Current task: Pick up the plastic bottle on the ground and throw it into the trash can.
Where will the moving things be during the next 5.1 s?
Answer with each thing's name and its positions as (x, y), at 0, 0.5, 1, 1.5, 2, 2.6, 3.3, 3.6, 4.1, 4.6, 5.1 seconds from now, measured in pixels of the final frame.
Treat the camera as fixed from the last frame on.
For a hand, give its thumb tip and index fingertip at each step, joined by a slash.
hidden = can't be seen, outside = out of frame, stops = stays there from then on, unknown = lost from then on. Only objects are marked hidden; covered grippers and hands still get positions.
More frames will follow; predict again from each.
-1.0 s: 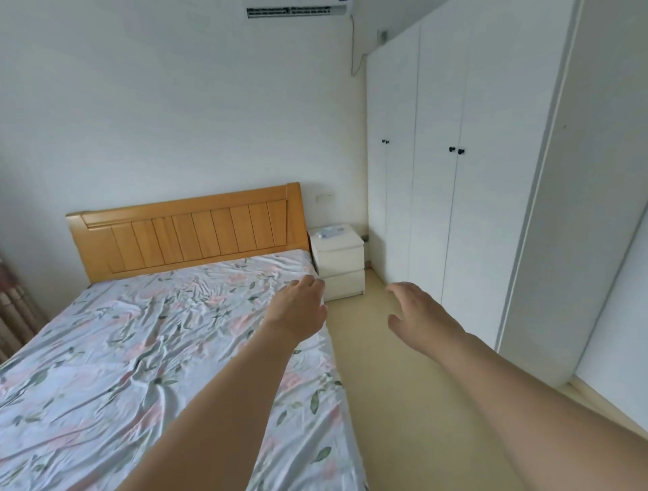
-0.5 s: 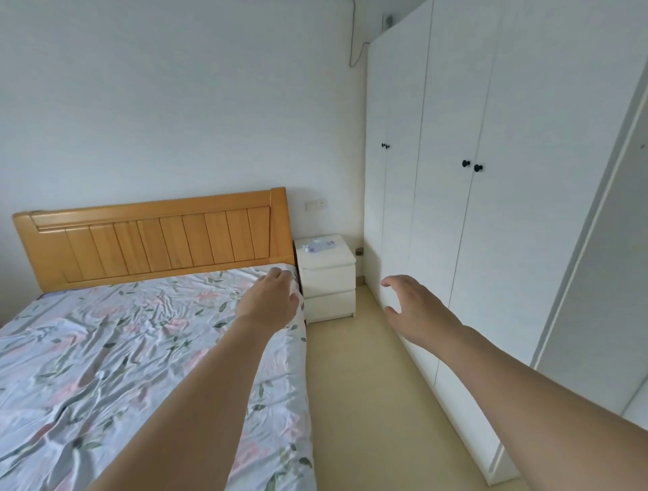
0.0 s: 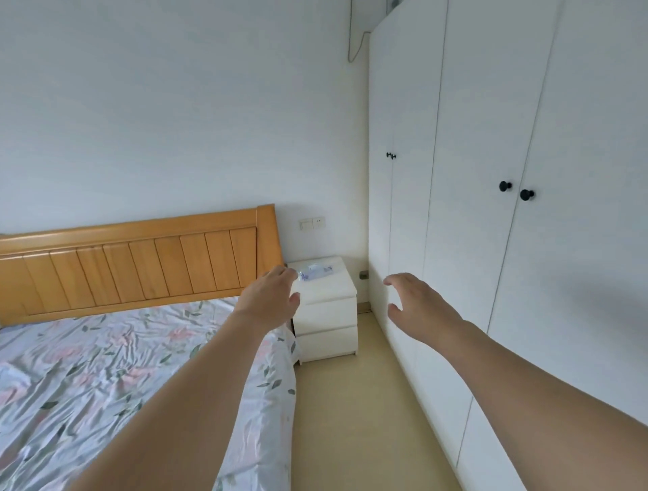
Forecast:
pale blue plastic bottle with blue cap: (314, 269) (314, 269) (314, 269) (314, 269) (314, 269) (296, 264) (272, 227) (252, 219) (235, 279) (266, 459) hidden
clear plastic bottle with purple label: (318, 274) (318, 274) (318, 274) (318, 274) (318, 274) (318, 273) (296, 235) (269, 225) (240, 257) (233, 364) hidden
left hand: (297, 288)/(297, 272) (271, 233)/(269, 226) (274, 219)/(274, 216) (287, 230)/(285, 230) (295, 262)/(294, 263) (290, 267)/(287, 270) (266, 229)/(262, 230) (242, 227)/(237, 227) (221, 297)/(209, 304) outside unknown
right hand: (393, 298)/(386, 276) (321, 236)/(318, 226) (315, 219)/(314, 213) (321, 222)/(319, 220) (309, 247)/(306, 248) (309, 277)/(306, 274) (283, 223)/(284, 222) (256, 216)/(250, 215) (219, 259)/(202, 253) (188, 404)/(150, 389) unknown

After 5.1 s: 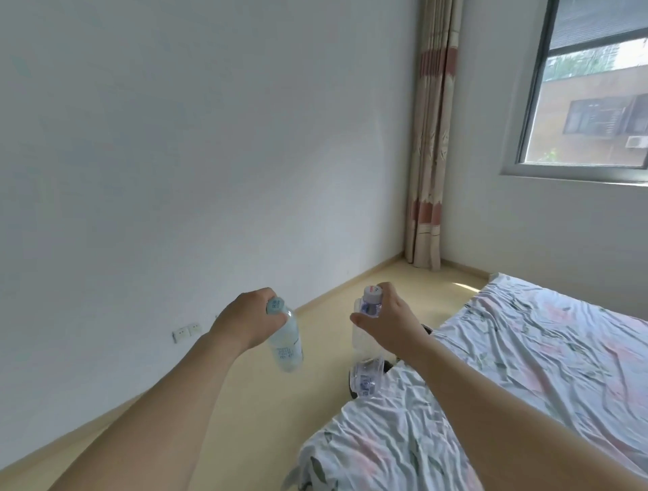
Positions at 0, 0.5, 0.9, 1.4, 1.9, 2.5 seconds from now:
pale blue plastic bottle with blue cap: (285, 337) (208, 275) (218, 235) (277, 209) (344, 213) (394, 256)
clear plastic bottle with purple label: (368, 346) (249, 270) (249, 238) (302, 221) (363, 228) (403, 265)
left hand: (282, 313)/(276, 314) (207, 262)/(203, 263) (219, 228)/(217, 229) (276, 206)/(274, 206) (347, 213)/(346, 213) (396, 253)/(398, 253)
right hand: (353, 313)/(370, 294) (249, 256)/(259, 247) (251, 229)/(260, 224) (304, 217)/(311, 213) (364, 224)/(374, 223) (401, 262)/(408, 263)

